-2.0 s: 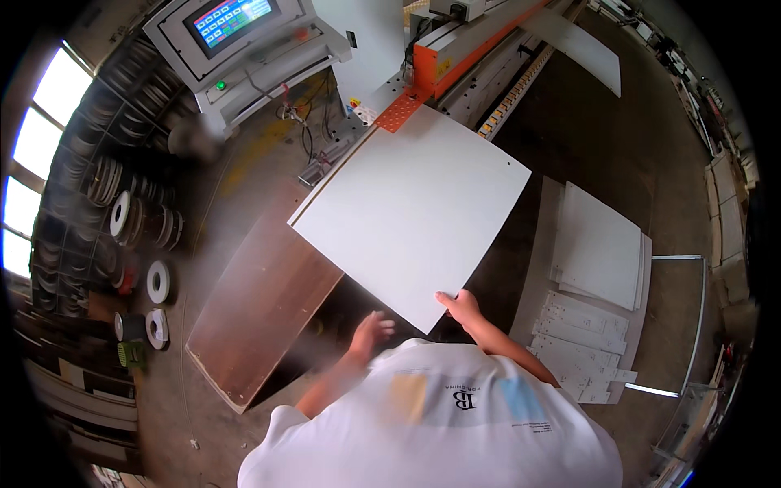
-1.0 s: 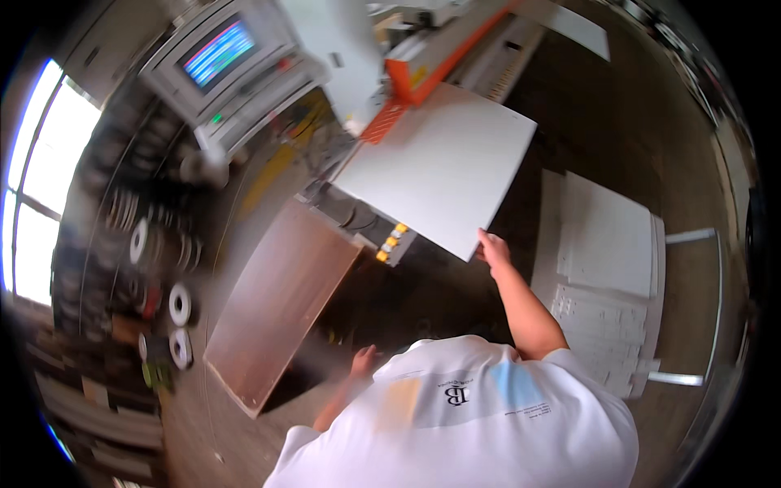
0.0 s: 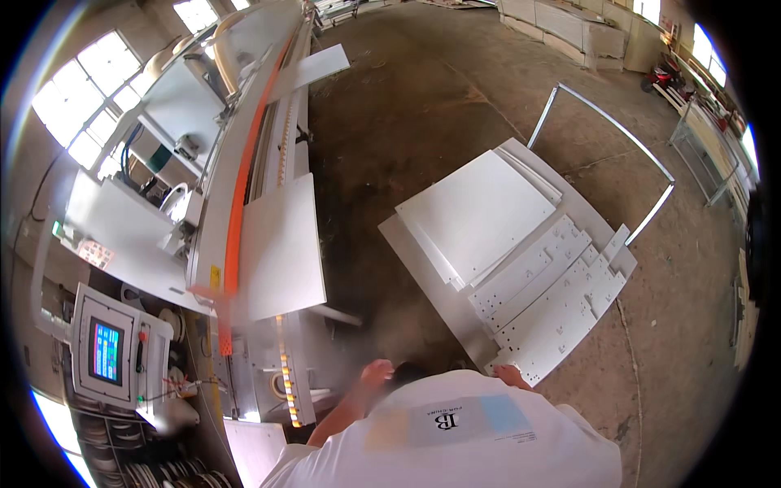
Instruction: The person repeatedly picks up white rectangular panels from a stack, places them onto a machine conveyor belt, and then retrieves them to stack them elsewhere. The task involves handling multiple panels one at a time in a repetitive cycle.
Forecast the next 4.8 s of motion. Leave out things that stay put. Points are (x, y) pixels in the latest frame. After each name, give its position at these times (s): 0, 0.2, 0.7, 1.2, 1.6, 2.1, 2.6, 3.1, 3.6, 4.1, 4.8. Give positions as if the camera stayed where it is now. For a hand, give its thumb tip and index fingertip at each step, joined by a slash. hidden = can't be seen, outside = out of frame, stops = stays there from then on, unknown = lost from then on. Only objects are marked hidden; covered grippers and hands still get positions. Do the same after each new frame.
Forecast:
white panel with three edge holes: (473, 213) (473, 213) (473, 213) (473, 213) (473, 214) (469, 222) (444, 276) (407, 300) (344, 355) (317, 404) (302, 394)
left hand: (388, 363)/(391, 365) (401, 357)/(402, 358) (379, 350)/(381, 354) (351, 365)/(354, 366) (361, 353)/(363, 354) (442, 276)/(444, 285) (397, 327)/(399, 331) (357, 370)/(362, 387) (336, 463)/(351, 463) (355, 487)/(361, 478) (374, 467)/(392, 466)
right hand: (493, 368)/(494, 372) (493, 357)/(490, 365) (487, 328)/(482, 338) (475, 287)/(470, 298) (484, 288)/(471, 298) (469, 301)/(455, 312) (482, 324)/(473, 328) (474, 339)/(457, 353) (451, 348)/(441, 370) (399, 369)/(400, 381) (357, 361)/(355, 359)

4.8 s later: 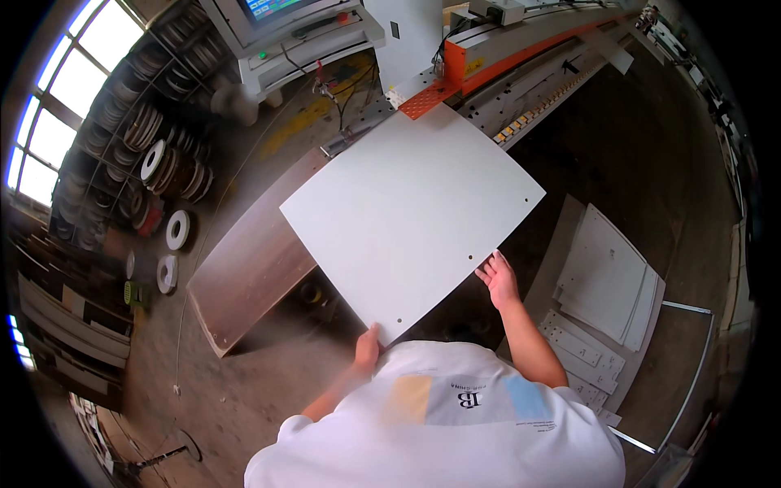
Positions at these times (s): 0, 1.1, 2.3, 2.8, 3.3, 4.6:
white panel with three edge holes: (412, 213) (497, 174) (615, 68) stops
white grooved panel with label: (600, 274) (600, 274) (600, 274) (607, 273) (609, 270) (529, 249)
left hand: (375, 325)/(383, 339) (438, 260)/(447, 275) (534, 266)/(529, 265) (565, 236)/(560, 237) (561, 261)/(555, 263) (454, 308)/(458, 305)
right hand: (499, 254)/(489, 248) (529, 306)/(523, 309) (516, 374)/(507, 374) (501, 362)/(490, 362) (530, 362)/(525, 365) (545, 340)/(527, 344)

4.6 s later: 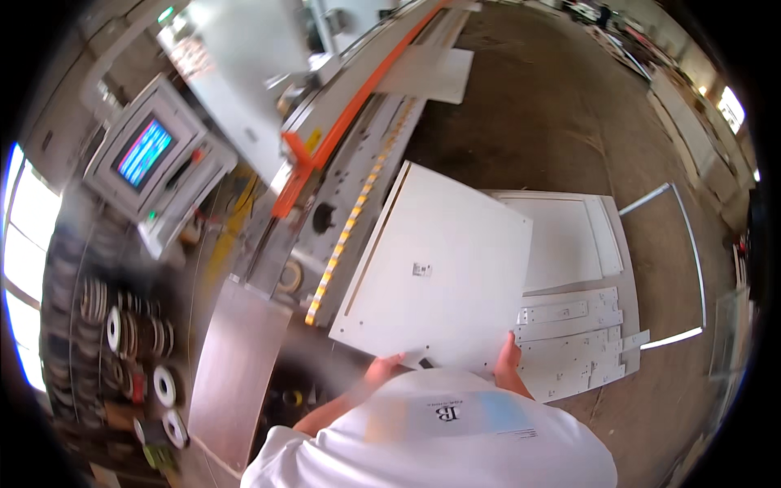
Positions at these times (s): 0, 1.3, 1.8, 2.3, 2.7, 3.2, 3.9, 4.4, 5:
white grooved panel with label: (439, 268) (314, 284) (333, 249) (358, 204) (440, 37) stops
square white grooved panel: (559, 240) (559, 240) (559, 240) (559, 240) (559, 240) (559, 240) (559, 240) (539, 259) (546, 256)
left hand: (403, 355)/(407, 350) (341, 361)/(361, 364) (348, 332)/(365, 334) (356, 284)/(369, 286) (394, 267)/(401, 273) (434, 269)/(432, 275) (487, 232)/(483, 234) (495, 216)/(489, 222) (496, 230)/(491, 238)
right hand: (512, 331)/(500, 342) (380, 337)/(391, 320) (394, 307)/(401, 294) (500, 372)/(500, 365) (500, 370)/(501, 366) (523, 356)/(515, 355) (526, 331)/(519, 335) (497, 356)/(490, 361) (519, 337)/(517, 343)

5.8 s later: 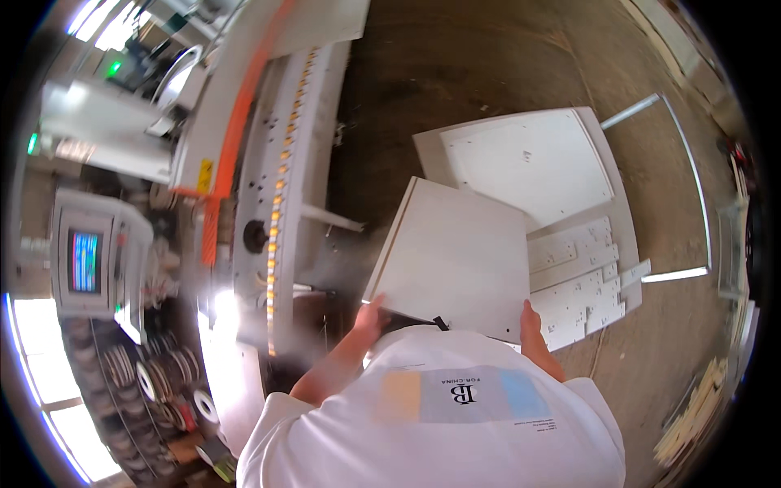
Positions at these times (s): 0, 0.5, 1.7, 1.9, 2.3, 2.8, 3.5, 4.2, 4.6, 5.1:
square white grooved panel: (454, 259) (398, 257) (283, 291) (283, 279) (277, 254) outside stops
left hand: (383, 294)/(384, 298) (340, 343)/(343, 337) (327, 382)/(339, 382) (329, 388)/(336, 387) (346, 392)/(347, 388) (347, 373)/(347, 368) (372, 282)/(375, 282) (424, 185)/(420, 191) (465, 161)/(435, 156) (457, 159)/(429, 155)
right hand: (526, 301)/(518, 314) (497, 304)/(488, 309) (344, 358)/(356, 356) (343, 345)/(354, 345) (337, 306)/(348, 306) (404, 291)/(411, 294) (490, 314)/(486, 313) (478, 287)/(472, 291) (463, 317)/(456, 322) (455, 311)/(448, 316)

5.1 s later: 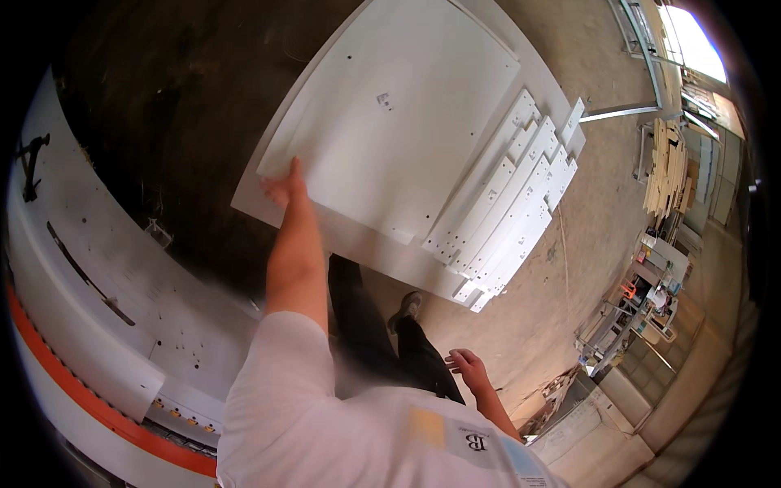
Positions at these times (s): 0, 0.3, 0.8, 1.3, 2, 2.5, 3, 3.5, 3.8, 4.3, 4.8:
long white grooved panel with label: (397, 116) (390, 117) (455, 196) (497, 254) (430, 305) (365, 388) (370, 435) (354, 433) (345, 430) (335, 432) (286, 389)
left hand: (298, 157)/(262, 181) (284, 179)/(262, 193) (365, 291)/(370, 286) (439, 286)/(442, 284) (433, 363)/(427, 356) (416, 411)/(417, 404) (353, 459)/(345, 461) (375, 450)/(364, 458) (380, 444)/(369, 452) (357, 443)/(347, 453) (385, 412)/(378, 413)
right hand: (454, 355)/(449, 354) (451, 354)/(445, 353) (443, 317)/(436, 314) (519, 324)/(510, 321) (534, 299)/(519, 290) (498, 317)/(482, 314) (490, 343)/(476, 334) (474, 358)/(460, 356) (456, 366)/(447, 357) (436, 363)/(433, 344) (440, 348)/(421, 333)

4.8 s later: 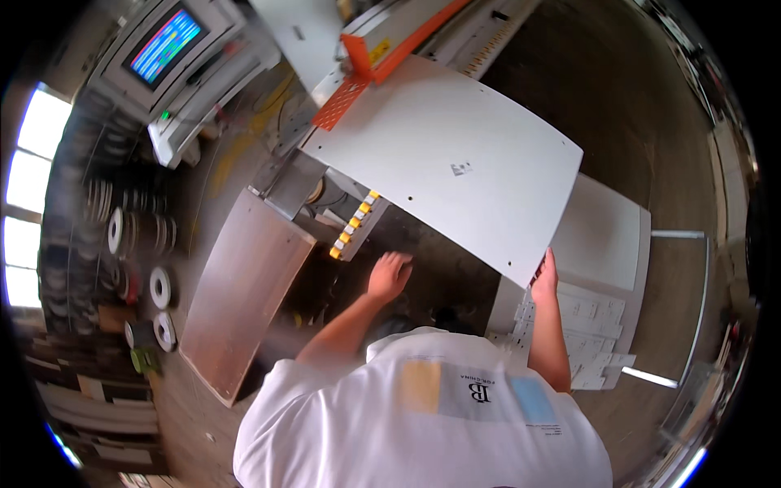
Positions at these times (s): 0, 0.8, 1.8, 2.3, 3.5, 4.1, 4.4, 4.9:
long white grooved panel with label: (451, 159) (565, 29) stops
long plain white drilled panel: (604, 232) (604, 232) (604, 232) (585, 206) (560, 238) (520, 263) (490, 268) (418, 275)
left hand: (405, 271)/(405, 262) (449, 249)/(446, 249) (517, 179)/(492, 162) (528, 176)/(503, 161) (495, 225)/(492, 229) (493, 307)/(495, 305) (440, 336)/(443, 322) (333, 373)/(340, 357)
right hand: (548, 250)/(534, 248) (518, 336)/(510, 339) (470, 360)/(464, 367) (469, 345)/(465, 354) (559, 326)/(555, 334) (538, 338)/(524, 333) (531, 341)/(517, 335) (507, 345)/(494, 344)

